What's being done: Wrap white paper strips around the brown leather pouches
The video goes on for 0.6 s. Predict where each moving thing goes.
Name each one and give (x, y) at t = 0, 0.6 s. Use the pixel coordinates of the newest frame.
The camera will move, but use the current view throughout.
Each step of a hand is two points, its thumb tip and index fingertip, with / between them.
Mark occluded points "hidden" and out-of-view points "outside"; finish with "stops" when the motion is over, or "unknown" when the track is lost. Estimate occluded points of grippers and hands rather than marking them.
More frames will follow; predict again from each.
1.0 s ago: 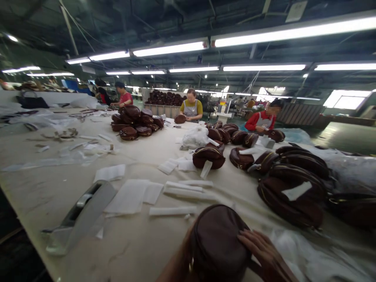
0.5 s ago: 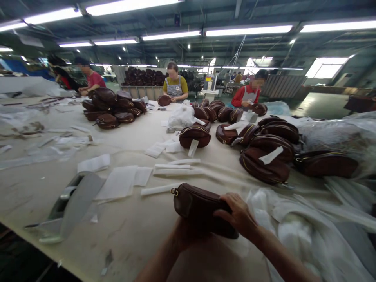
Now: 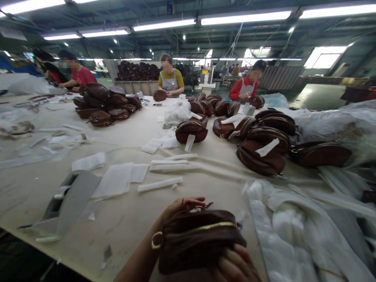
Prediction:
brown oval leather pouch: (200, 241) (189, 246)
right hand: (219, 261)/(209, 259) (214, 253)/(196, 245)

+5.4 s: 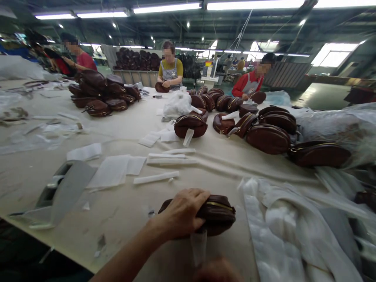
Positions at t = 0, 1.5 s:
brown oval leather pouch: (203, 215) (171, 219)
left hand: (200, 215)/(211, 197) (197, 214)/(196, 212)
right hand: (202, 273)/(193, 266) (163, 177)/(163, 176)

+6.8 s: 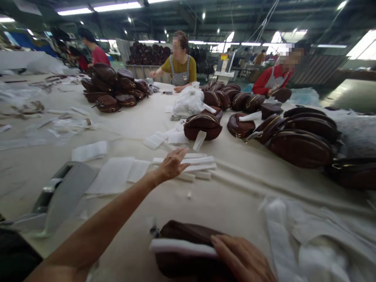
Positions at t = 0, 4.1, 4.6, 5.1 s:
wide white paper strip: hidden hidden (275, 206) (287, 207)
right hand: (221, 270)/(212, 241) (304, 216)/(297, 211) (267, 211)/(272, 204) (283, 217)/(274, 215)

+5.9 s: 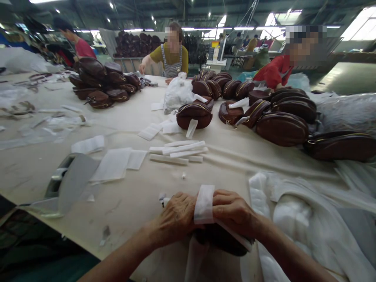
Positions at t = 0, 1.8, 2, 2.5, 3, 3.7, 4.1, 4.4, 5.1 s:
brown oval leather pouch: (211, 227) (202, 207) (204, 208) (205, 207) (205, 208) (204, 207) (202, 209) (203, 209) (202, 206)
narrow white paper strip: (220, 223) (212, 179) stops
wide white paper strip: (204, 204) (202, 213) (202, 214) (203, 217) (203, 218) (202, 214) (202, 213) stops
left hand: (207, 226)/(202, 202) (205, 187)/(201, 189) (206, 185)/(199, 189) (207, 180)/(196, 184) (208, 175)/(199, 179) (209, 176)/(201, 182) (207, 172)/(204, 180) (207, 188)/(207, 190) (207, 221)/(203, 226)
right hand: (213, 215)/(203, 221) (220, 279)/(219, 281) (225, 235)/(212, 208) (211, 234)/(200, 222) (212, 236)/(201, 222) (219, 185)/(209, 179) (207, 183)/(207, 183) stops

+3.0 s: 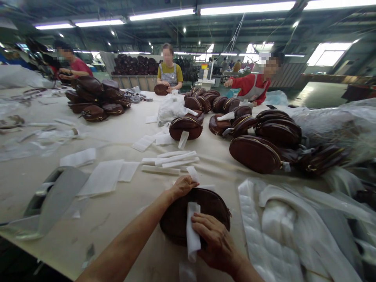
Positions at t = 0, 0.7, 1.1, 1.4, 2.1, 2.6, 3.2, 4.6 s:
wide white paper strip: (193, 227) (192, 223) (193, 222) (194, 220) (194, 219) (193, 221) (192, 219) hidden
left hand: (198, 184)/(189, 187) (199, 184)/(191, 191) (197, 180)/(195, 189) (197, 196)/(197, 198) (196, 229)/(193, 235) (191, 258)/(197, 235) (187, 242)/(196, 238) unknown
right hand: (201, 245)/(190, 230) (208, 193)/(199, 188) (197, 191)/(198, 192) (200, 191)/(199, 193) (199, 191)/(198, 192) (198, 190)/(197, 191) (212, 246)/(195, 235) unknown

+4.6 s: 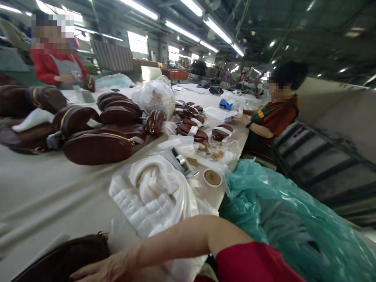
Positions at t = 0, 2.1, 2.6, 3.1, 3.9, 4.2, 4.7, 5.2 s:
long flat white paper strip: hidden (135, 270) outside outside hidden hidden hidden hidden

